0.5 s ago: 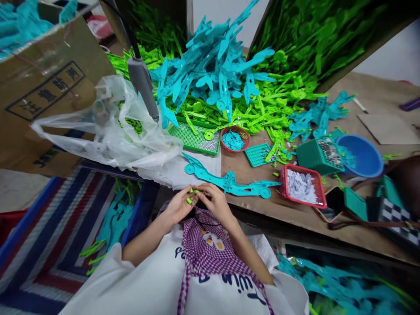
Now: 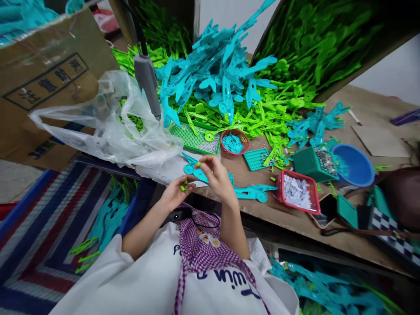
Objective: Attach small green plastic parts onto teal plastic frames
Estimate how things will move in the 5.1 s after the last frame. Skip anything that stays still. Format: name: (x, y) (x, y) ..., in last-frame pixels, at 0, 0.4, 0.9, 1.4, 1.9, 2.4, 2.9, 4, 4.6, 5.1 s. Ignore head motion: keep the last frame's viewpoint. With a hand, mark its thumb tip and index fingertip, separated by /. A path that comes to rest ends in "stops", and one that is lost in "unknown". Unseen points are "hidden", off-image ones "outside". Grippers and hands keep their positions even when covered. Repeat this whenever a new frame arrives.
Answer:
teal plastic frame: (230, 184) (226, 183) (224, 184) (227, 183) (227, 185) (220, 186) (215, 186) (232, 197) (285, 150) (330, 111)
small green peg: (198, 164) (194, 165) (190, 166) (187, 167) (194, 166) (203, 165) (203, 165) (203, 165) hidden hidden
left hand: (188, 177)/(191, 177) (192, 173)/(189, 165) (189, 176)/(188, 171) (188, 177)/(188, 172) (193, 179)/(195, 167) (240, 199)/(241, 189) (233, 200)/(235, 189) (243, 219)/(249, 208) (210, 176)/(214, 169) (214, 142)/(214, 132)
right hand: (201, 163)/(196, 159) (202, 165)/(202, 163) (191, 168)/(190, 168) (187, 170)/(186, 169) (194, 181)/(190, 180) (268, 189)/(266, 187) (266, 188)/(264, 187) (287, 212)/(283, 214) unknown

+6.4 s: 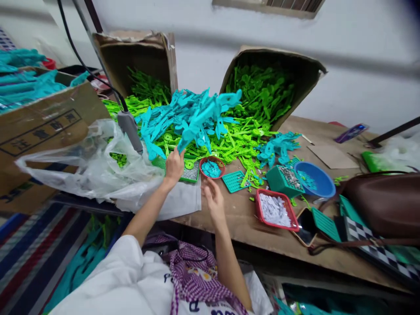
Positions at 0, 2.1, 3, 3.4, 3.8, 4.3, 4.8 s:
teal plastic frame: (200, 121) (199, 206) (199, 206) (194, 205) stops
teal plastic frame: (205, 114) (207, 194) stops
small green peg: hidden hidden (178, 210) (194, 202) (199, 206) hidden hidden
left hand: (184, 150)/(180, 147) (168, 204)/(173, 197) (177, 200)/(184, 193) (158, 198)/(160, 192) (112, 135)/(114, 140) unknown
right hand: (204, 186)/(205, 178) (255, 198)/(248, 191) (177, 211)/(174, 208) (194, 201)/(194, 203) (196, 205)/(202, 209) (198, 207)/(199, 206) (176, 190)/(174, 190)

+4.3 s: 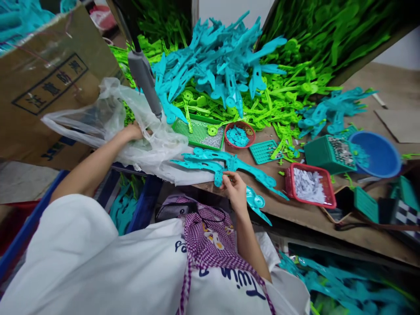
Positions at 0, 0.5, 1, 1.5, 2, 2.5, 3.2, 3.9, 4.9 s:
teal plastic frame: (219, 174) (219, 174) (223, 178) (224, 179) (221, 177) (223, 178) (227, 179) (226, 179) (233, 181)
handful of small green pegs: hidden hidden (120, 117) (170, 174) (164, 170) (170, 175) (171, 174) (169, 184) (175, 168)
right hand: (224, 176)/(223, 175) (200, 158)/(196, 158) (205, 178)/(202, 179) (198, 170)/(195, 167) (187, 170)/(187, 171) (184, 174)/(183, 174) (184, 176)/(187, 179) (187, 175)/(184, 167) (210, 152)/(208, 150)

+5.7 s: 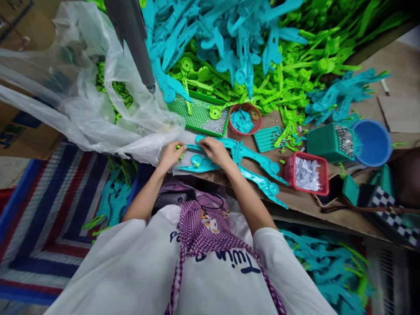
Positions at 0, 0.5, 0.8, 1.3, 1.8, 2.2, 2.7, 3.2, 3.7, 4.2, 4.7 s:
teal plastic frame: (237, 151) (236, 151) (236, 151) (241, 149) (241, 149) (243, 146) (231, 147) stops
handful of small green pegs: (179, 151) (178, 153) (174, 154) (215, 163) (240, 164) (257, 164) hidden hidden hidden hidden (250, 157)
left hand: (186, 147)/(186, 148) (186, 147)/(185, 149) (182, 145)/(181, 145) (220, 151)/(221, 154) unknown
right hand: (200, 145)/(197, 145) (198, 148)/(195, 149) (205, 150)/(202, 138) (222, 167)/(217, 159) (258, 165)/(253, 162) (295, 164)/(292, 164) (299, 172)/(294, 171) (285, 171)/(282, 169) (276, 171)/(271, 168) (269, 171)/(264, 172) (275, 166)/(272, 160)

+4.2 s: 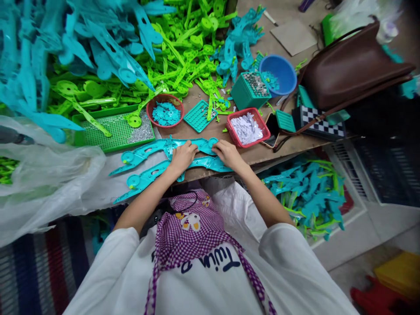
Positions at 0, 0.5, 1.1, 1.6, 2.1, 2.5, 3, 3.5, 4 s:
teal plastic frame: (169, 146) (169, 146) (169, 146) (169, 146) (169, 146) (169, 146) (169, 146) (172, 148) (175, 166)
handful of small green pegs: hidden (188, 149) (178, 148) hidden hidden hidden (185, 160) (147, 212) (154, 210)
small green peg: hidden hidden (211, 139) (233, 164) (230, 165) (227, 165) (224, 166) hidden hidden
left hand: (198, 151)/(197, 150) (194, 150)/(198, 138) (190, 145)/(192, 134) (203, 159)/(205, 155) (204, 158)/(204, 155) (203, 158)/(204, 156) (195, 155)/(198, 153) (158, 206)/(161, 202) (166, 206)/(169, 200)
right hand: (212, 150)/(210, 152) (203, 149)/(201, 143) (210, 135)/(207, 135) (231, 165)/(230, 163) (224, 164)/(222, 164) (222, 165)/(219, 165) (209, 161)/(205, 153) (185, 148)/(183, 148) (201, 174)/(198, 156)

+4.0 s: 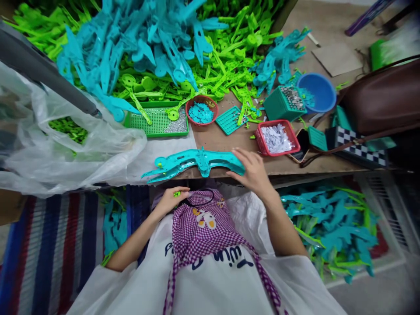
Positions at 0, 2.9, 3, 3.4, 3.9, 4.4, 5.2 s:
teal plastic frame: hidden outside outside (211, 73) (198, 155) (194, 158) (194, 158)
handful of small green pegs: (177, 194) (159, 178) (161, 176) (161, 186) (166, 188) (157, 180) (143, 179)
left hand: (190, 192)/(190, 189) (170, 168)/(174, 167) (170, 166)/(174, 166) (168, 171)/(171, 173) (168, 179)/(169, 177) (158, 169)/(156, 165) (151, 176)/(148, 169)
right hand: (226, 169)/(227, 152) outside outside (249, 130)/(250, 134) (246, 155)/(248, 152) (163, 176)/(163, 174) (158, 159)/(164, 157)

